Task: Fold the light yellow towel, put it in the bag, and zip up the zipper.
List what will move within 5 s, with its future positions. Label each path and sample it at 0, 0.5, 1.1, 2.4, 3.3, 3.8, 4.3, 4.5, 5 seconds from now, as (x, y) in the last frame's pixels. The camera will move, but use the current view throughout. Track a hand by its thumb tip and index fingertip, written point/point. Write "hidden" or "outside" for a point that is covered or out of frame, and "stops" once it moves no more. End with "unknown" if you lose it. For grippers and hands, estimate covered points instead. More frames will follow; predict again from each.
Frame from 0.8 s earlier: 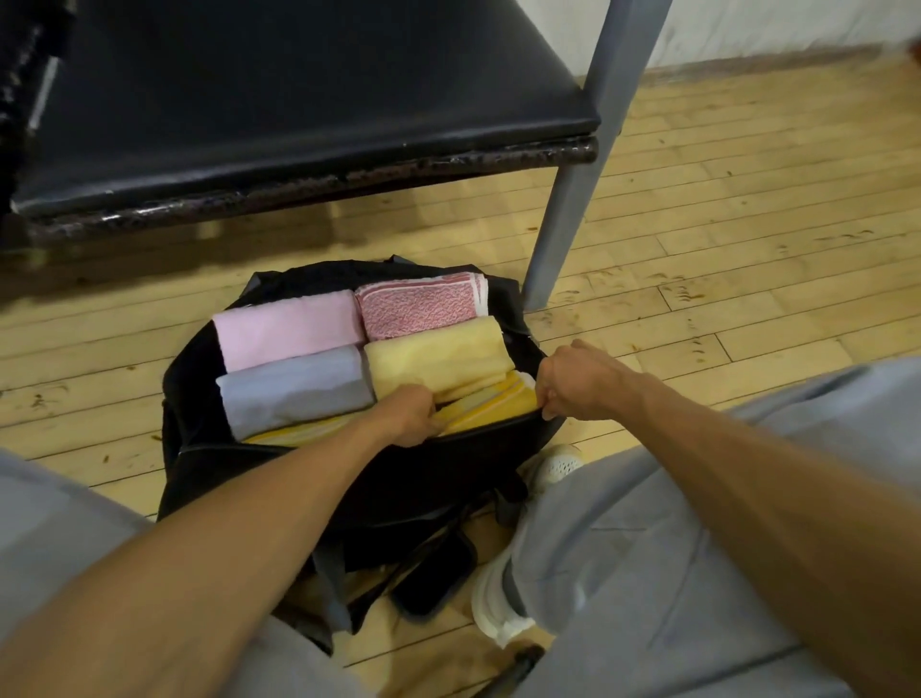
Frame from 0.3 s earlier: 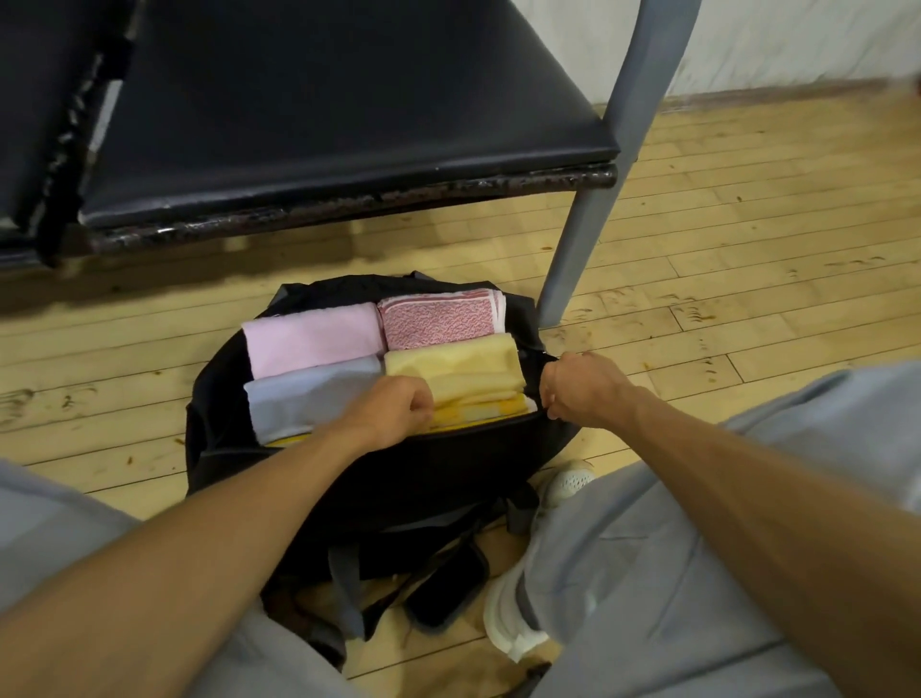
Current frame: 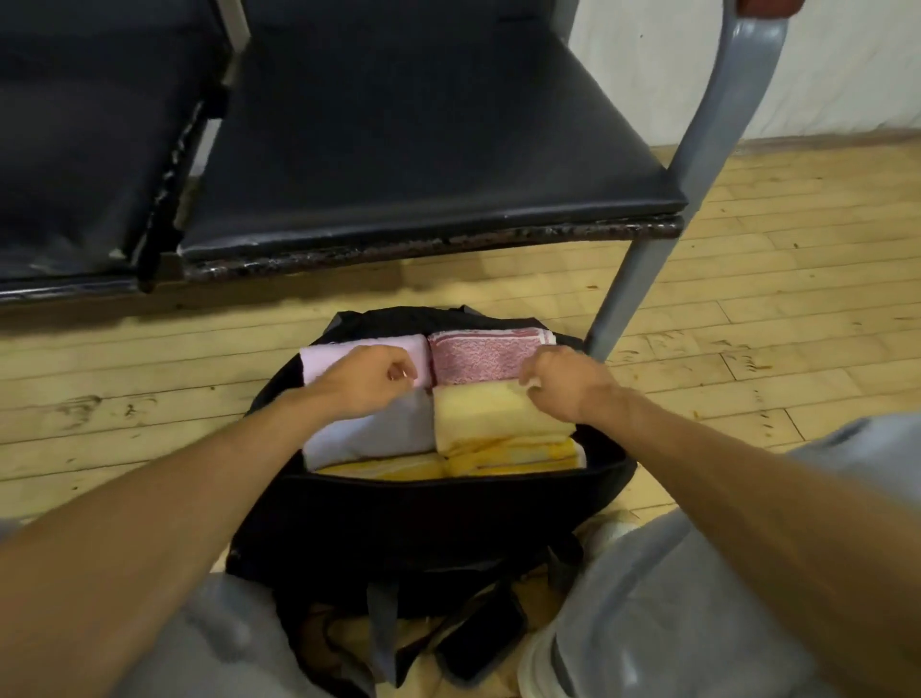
black duffel bag: (429, 472) (441, 447) (442, 446) (433, 432) (445, 445) (439, 425) (425, 446) (426, 446) (417, 455)
left hand: (406, 379)/(416, 376) (290, 381)/(299, 361) (283, 417)/(281, 394) (322, 306)/(322, 313) (400, 332)/(407, 323) (413, 277)/(419, 281) (436, 350)/(443, 322) (479, 350)/(487, 325) (522, 396)/(516, 401)
right hand: (536, 388)/(519, 383) (355, 396)/(341, 352) (344, 422)/(339, 374) (413, 446)/(412, 395) (459, 424)/(464, 361) (451, 432)/(453, 352) (465, 419)/(462, 376) (527, 380)/(529, 393) (609, 400)/(596, 388)

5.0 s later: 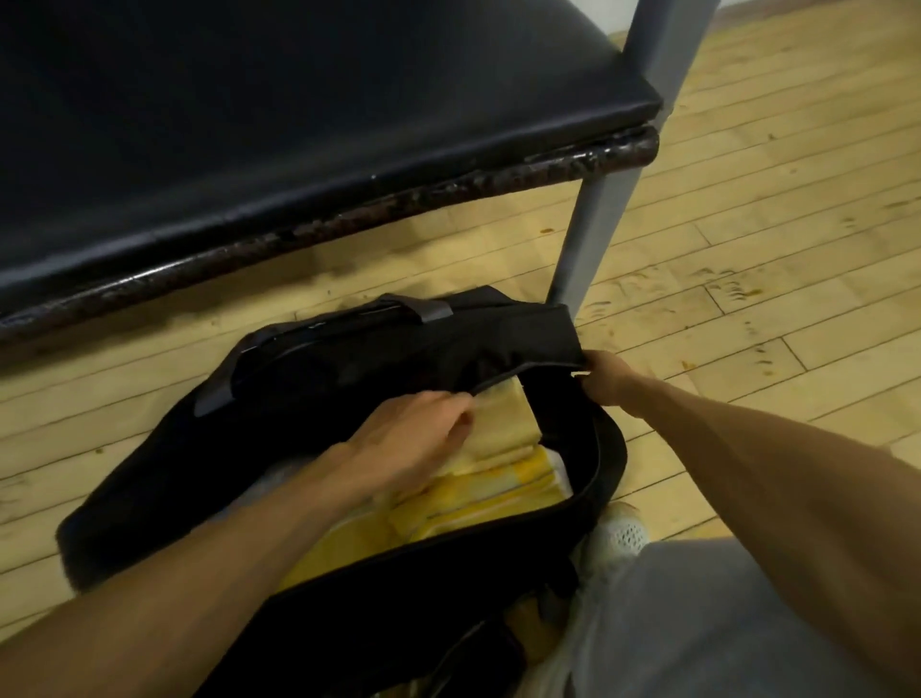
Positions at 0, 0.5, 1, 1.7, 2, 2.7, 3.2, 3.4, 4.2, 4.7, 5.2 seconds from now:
black duffel bag: (360, 496) (349, 491) (349, 502) (345, 491) (343, 495) (357, 506) (346, 530) (344, 529) (354, 538) (370, 511) (334, 582)
left hand: (473, 410)/(467, 416) (514, 445)/(534, 428) (573, 402)/(571, 395) (583, 374)/(591, 375) (569, 380)/(578, 374) (439, 430)/(453, 427) (418, 452)/(453, 457) (400, 461)/(427, 464) (35, 614)/(41, 609) (59, 650)/(65, 665) (17, 513)/(47, 494)
right hand: (585, 377)/(568, 362) (592, 363)/(594, 373) (603, 397)/(615, 407) (601, 357)/(608, 392) (564, 378)/(576, 392) (587, 360)/(590, 373) (473, 427)/(468, 416) (488, 421)/(472, 409) (116, 637)/(103, 551) (148, 593)/(149, 576) (161, 518)/(161, 516)

